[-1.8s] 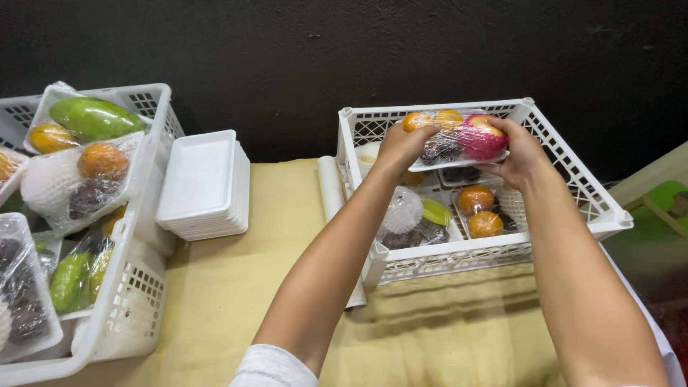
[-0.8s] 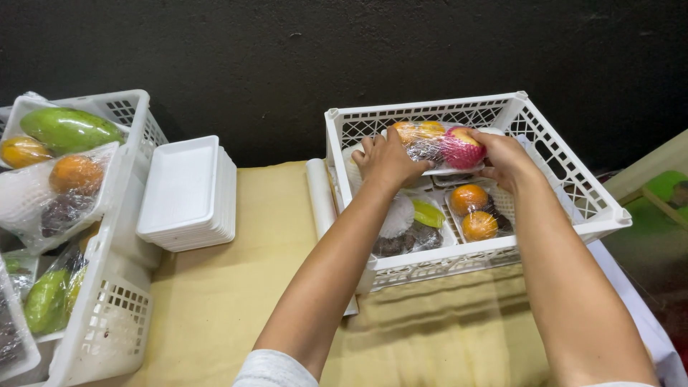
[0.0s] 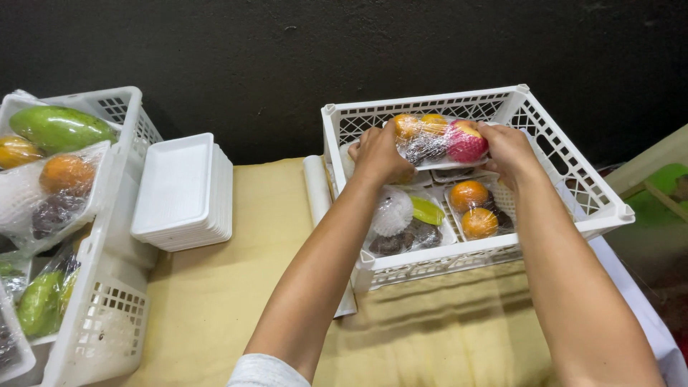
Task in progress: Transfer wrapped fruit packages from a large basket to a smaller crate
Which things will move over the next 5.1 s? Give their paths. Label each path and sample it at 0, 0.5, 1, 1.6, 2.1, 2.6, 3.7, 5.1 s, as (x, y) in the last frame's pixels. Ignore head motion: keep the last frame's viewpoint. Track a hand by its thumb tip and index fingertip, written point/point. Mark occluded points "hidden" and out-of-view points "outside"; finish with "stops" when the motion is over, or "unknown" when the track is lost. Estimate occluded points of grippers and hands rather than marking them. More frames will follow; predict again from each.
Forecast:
wrapped tray of oranges and pink-netted apple: (439, 141) (436, 142) (438, 143) (436, 144) (436, 143) (434, 144) (425, 151) (425, 151)
left hand: (414, 176)/(392, 126) (410, 178)/(389, 129) (409, 182)/(394, 122) (411, 183)/(393, 123) (412, 182)/(392, 125) (417, 180)/(400, 131) (62, 359)/(49, 310) outside
right hand: (473, 122)/(473, 131) (472, 125)/(470, 133) (473, 124)/(477, 132) (473, 129)/(479, 136) (470, 130)/(479, 136) (471, 130)/(481, 135) (246, 232)/(251, 208) outside

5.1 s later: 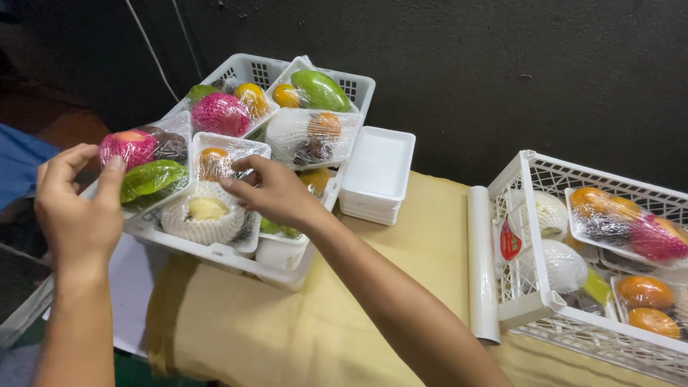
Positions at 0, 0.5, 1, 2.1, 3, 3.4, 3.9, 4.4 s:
wrapped tray of starfruit and pink-netted apple: (148, 167) (144, 169) (144, 169) (165, 142) (423, 166) (488, 202) (453, 239) (427, 249)
left hand: (115, 161)/(98, 149) (89, 118)/(110, 134) (101, 105)/(124, 129) (114, 91)/(110, 109) (384, 140)/(364, 137) (429, 182)/(443, 176) (400, 227)/(426, 204) (381, 230)/(405, 214)
right hand: (223, 182)/(231, 172) (164, 198)/(187, 173) (167, 189)/(192, 175) (220, 178)/(219, 151) (494, 196)/(478, 169) (576, 224)/(556, 201) (509, 273)/(506, 250) (479, 270)/(460, 254)

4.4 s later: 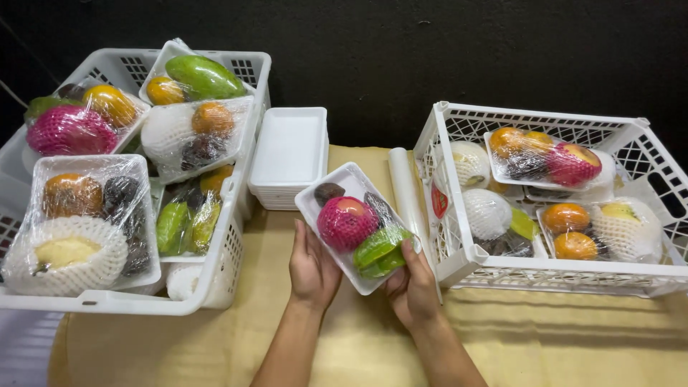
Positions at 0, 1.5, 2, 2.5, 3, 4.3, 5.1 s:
wrapped tray of starfruit and pink-netted apple: (356, 227) (359, 229) (354, 234) (359, 230) (349, 230) (374, 245) (377, 246)
left hand: (298, 220)/(322, 195) (320, 222)/(324, 218) (335, 223)/(334, 209) (323, 230)/(337, 214) (320, 225)/(339, 211) (355, 248)/(360, 219) (358, 247)/(364, 220)
right hand: (405, 238)/(387, 224) (407, 249)/(390, 241) (406, 253)/(390, 235) (409, 251)/(397, 235) (384, 260)/(369, 245) (415, 246)/(435, 210) (414, 246)/(418, 213)

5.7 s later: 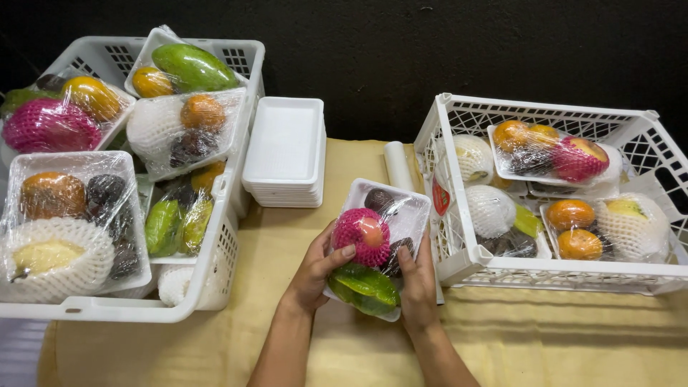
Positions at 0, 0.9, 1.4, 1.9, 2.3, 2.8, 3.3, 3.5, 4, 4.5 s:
wrapped tray of starfruit and pink-netted apple: (376, 248) (378, 250) (380, 254) (426, 260) (565, 180) (593, 197) (596, 213) (588, 215) (577, 219) (576, 221)
left hand: (355, 249)/(363, 221) (358, 254)/(364, 227) (354, 261)/(367, 230) (416, 258)/(420, 213) (506, 166)/(513, 169) (551, 169)/(555, 177) (589, 204)/(553, 210) (587, 207)/(542, 183) (576, 218)/(548, 211) (575, 221)/(542, 210)
right hand: (402, 248)/(416, 211) (410, 250)/(432, 212) (408, 251)/(445, 212) (492, 216)/(487, 193) (659, 179)/(660, 175) (681, 189)/(646, 205) (667, 186)/(650, 204) (655, 190)/(631, 218) (636, 195)/(624, 230) (633, 195)/(622, 223)

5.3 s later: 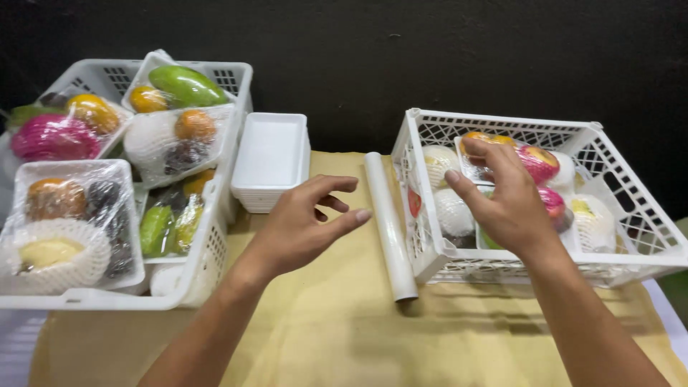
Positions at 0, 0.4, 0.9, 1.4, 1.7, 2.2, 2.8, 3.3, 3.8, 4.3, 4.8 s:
wrapped tray of white-netted fruit, orange and dark fruit: (178, 144) (178, 144) (178, 144) (174, 143) (172, 142) (164, 136) (199, 126) (252, 146) (339, 184) (346, 208) (350, 232)
left hand: (367, 216)/(356, 181) (172, 159)/(170, 152) (135, 164)/(147, 178) (132, 158)/(150, 180) (137, 160)/(151, 180) (126, 155)/(147, 179) (129, 158)/(155, 163) (156, 138)/(194, 137) (291, 181)/(286, 159) (313, 235)/(296, 200) (311, 232)/(314, 216)
right hand: (448, 178)/(465, 142) (298, 174)/(312, 139) (221, 135)/(251, 124) (201, 139)/(226, 131) (207, 141)/(220, 123) (186, 130)/(211, 111) (243, 121)/(251, 101) (320, 154)/(317, 126) (418, 189)/(403, 168) (393, 212)/(365, 195) (389, 221)/(375, 214)

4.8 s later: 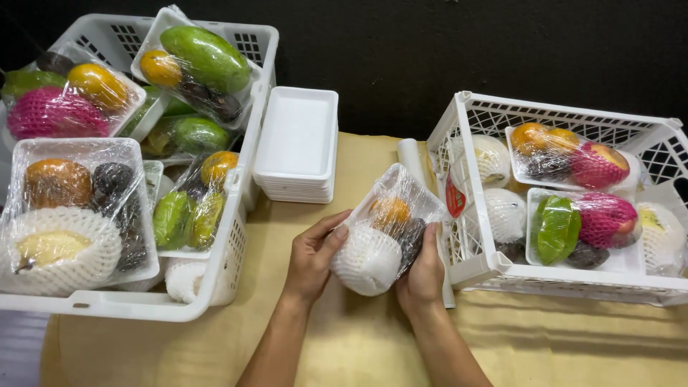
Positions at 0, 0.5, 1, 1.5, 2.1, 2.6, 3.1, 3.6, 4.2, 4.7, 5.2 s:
wrapped tray of white-netted fruit, orange and dark fruit: (387, 230) (385, 235) (383, 238) (382, 239) (380, 243) (381, 243) (379, 242) (380, 242) (376, 246) (375, 248) (385, 238)
left hand: (345, 229)/(348, 210) (344, 233)/(348, 222) (332, 224)/(338, 231) (322, 220)/(328, 226) (345, 232)/(344, 231) (329, 224)/(328, 226) (344, 237)/(338, 218) (330, 222)/(330, 224) (341, 233)/(340, 232) (342, 233)/(338, 227) (333, 228)/(356, 217)
right hand: (434, 222)/(414, 211) (426, 218)/(417, 211) (428, 226)/(416, 213) (428, 226)/(413, 214) (426, 229)/(413, 218) (427, 229)/(411, 224) (427, 229)/(412, 218) (427, 230)/(417, 215) (426, 231)/(414, 218) (422, 225)/(417, 214) (436, 226)/(415, 220)

